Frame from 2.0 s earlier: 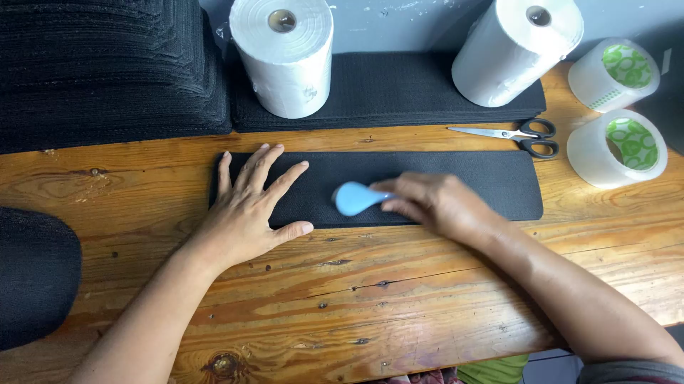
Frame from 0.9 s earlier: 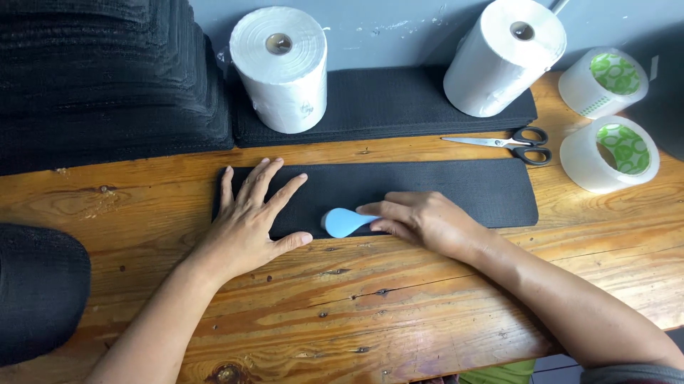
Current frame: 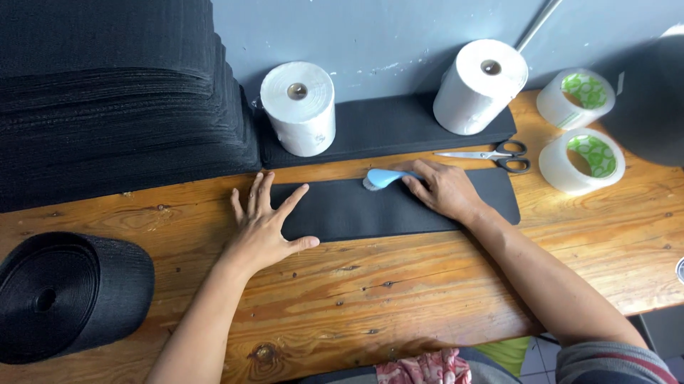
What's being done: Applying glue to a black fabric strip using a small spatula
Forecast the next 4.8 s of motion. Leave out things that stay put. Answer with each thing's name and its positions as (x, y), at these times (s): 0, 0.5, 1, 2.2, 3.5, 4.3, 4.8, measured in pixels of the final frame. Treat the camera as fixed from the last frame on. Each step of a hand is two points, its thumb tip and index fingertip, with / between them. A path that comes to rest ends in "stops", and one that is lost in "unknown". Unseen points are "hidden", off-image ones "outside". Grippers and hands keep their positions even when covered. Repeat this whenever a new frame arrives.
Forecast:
small light blue brush: (397, 176) (397, 171) (388, 185) (411, 183) (374, 196) (377, 170) (388, 182)
right hand: (404, 180)/(400, 169) (405, 173)/(405, 163) (395, 190)/(396, 182) (416, 181)/(419, 178) (375, 202)/(375, 193) (392, 182)/(385, 173) (401, 173)/(394, 182)

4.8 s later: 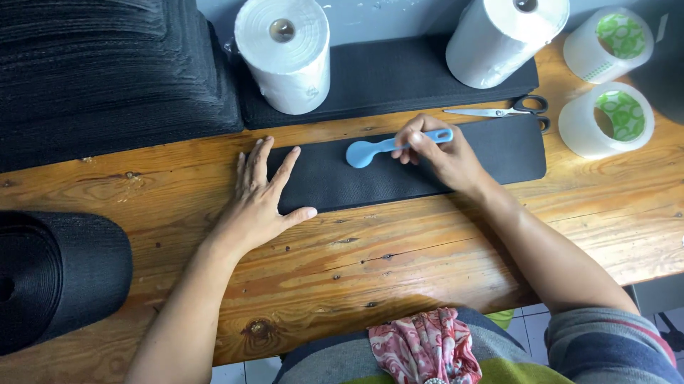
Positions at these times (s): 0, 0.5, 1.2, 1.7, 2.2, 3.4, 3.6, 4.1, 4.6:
small light blue brush: (393, 144) (390, 138) (371, 163) (370, 166) (369, 168) (378, 168) (407, 123) (404, 143) (379, 163)
right hand: (409, 135)/(400, 145) (404, 131)/(394, 142) (382, 157)/(371, 166) (381, 160)/(370, 168) (379, 164)/(371, 172) (386, 158)/(379, 168) (423, 110)/(409, 121) (417, 127)/(404, 138) (388, 152)/(378, 162)

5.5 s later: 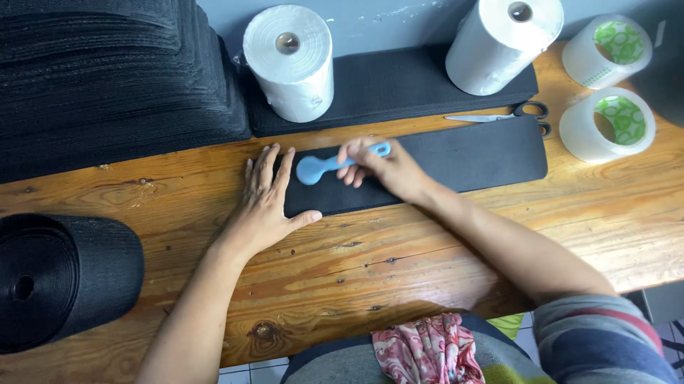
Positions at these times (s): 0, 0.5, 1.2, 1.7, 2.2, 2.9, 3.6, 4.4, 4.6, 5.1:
small light blue brush: (339, 162) (360, 144) (358, 145) (340, 143) (327, 165) (323, 159) (321, 179) (418, 166) (455, 139) (493, 113)
black fabric strip: (404, 167) (404, 167) (401, 168) (400, 169) (402, 168) (403, 170) (406, 163) (383, 158) stops
left hand: (320, 217)/(294, 150) (298, 201)/(274, 141) (269, 185)/(252, 162) (272, 186)/(257, 163) (262, 176)/(258, 166) (257, 172)/(255, 166) (258, 171)/(257, 168) (243, 165)/(235, 162) (238, 163)/(231, 161) (238, 163)/(230, 162)
right hand: (349, 148)/(338, 159) (371, 130)/(359, 143) (370, 133)/(357, 145) (351, 139)/(338, 144) (335, 164)/(324, 163) (329, 172)/(317, 166) (328, 186)/(315, 182) (431, 163)/(415, 165) (474, 123)/(454, 134) (517, 97)/(494, 106)

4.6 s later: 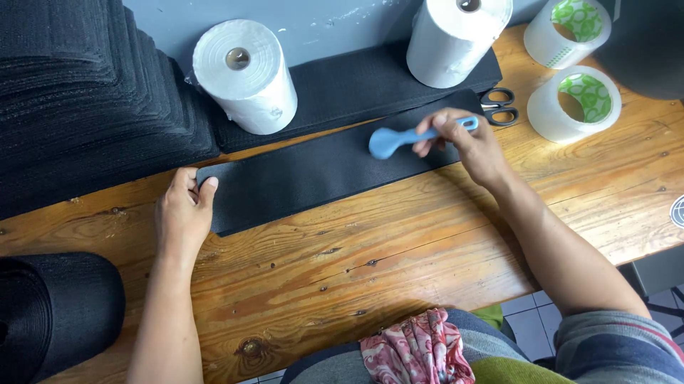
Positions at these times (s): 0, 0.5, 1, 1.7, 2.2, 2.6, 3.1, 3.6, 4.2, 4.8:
small light blue brush: (419, 134) (455, 104) (491, 94) (564, 111) (520, 125) (512, 127) (514, 122) (515, 122) (516, 119) (516, 126)
left hand: (208, 181)/(202, 180) (208, 181)/(201, 180) (210, 181)/(201, 184) (210, 180)/(203, 185) (210, 180)/(208, 185) (217, 180)/(216, 187) (209, 179)/(210, 174) (221, 181)/(226, 181) (225, 183)/(221, 196) (222, 183)/(210, 203)
right hand: (435, 118)/(418, 129) (476, 87)/(456, 97) (511, 71)/(492, 88) (560, 71)/(553, 84) (467, 126)/(490, 118) (467, 120)/(482, 108) (479, 115)/(488, 122) (482, 114)/(491, 120) (483, 113)/(497, 98) (476, 125)/(501, 126)

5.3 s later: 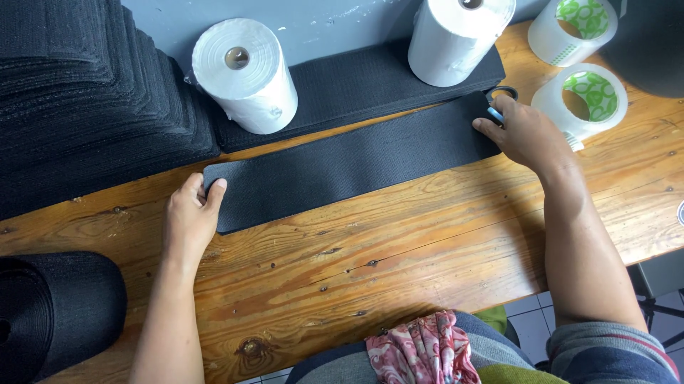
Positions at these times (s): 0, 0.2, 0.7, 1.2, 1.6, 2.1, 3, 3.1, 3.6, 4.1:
small light blue brush: (524, 127) (526, 128) (529, 129) (530, 129) (534, 130) (504, 143) (479, 149) (482, 149) (513, 104) (423, 124)
black fabric strip: (356, 162) (355, 162) (355, 163) (353, 164) (351, 163) (318, 172) (283, 188) stops
left hand: (222, 183)/(210, 202) (222, 184)/(210, 202) (223, 185)/(209, 202) (221, 187)/(206, 188) (221, 189)/(208, 172) (218, 202)/(203, 166) (362, 207)/(360, 167) (360, 206)/(358, 164) (361, 206)/(370, 173) (362, 207)/(370, 173)
right hand: (476, 123)/(502, 122) (476, 122)/(498, 118) (475, 122)/(499, 113) (472, 124)/(497, 108) (478, 124)/(497, 110) (452, 142)/(468, 133) (430, 146)/(435, 139) (440, 136)/(444, 132) (546, 86)/(505, 110) (415, 128)/(413, 130)

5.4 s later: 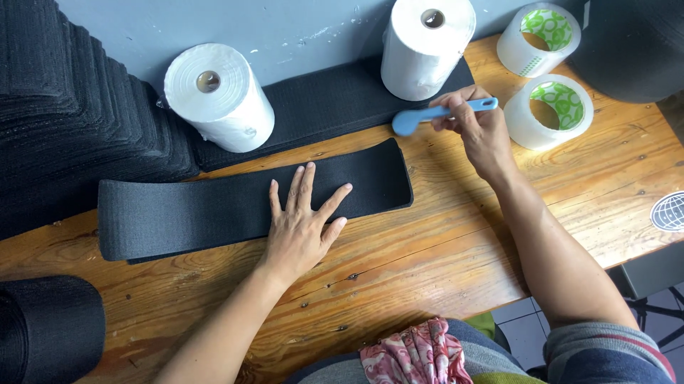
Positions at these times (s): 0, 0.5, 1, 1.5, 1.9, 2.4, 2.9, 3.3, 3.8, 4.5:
small light blue brush: (440, 112) (440, 111) (445, 112) (455, 111) (435, 118) (433, 119) (446, 111) (458, 114) (438, 117) (453, 138)
right hand: (452, 95)/(444, 103) (454, 98)/(446, 105) (451, 100)/(449, 105) (468, 93)/(458, 103) (441, 106)/(434, 113) (436, 117)/(432, 118) (453, 104)/(446, 104) (460, 97)/(453, 102) (439, 104)/(434, 110) (435, 132)/(431, 122)

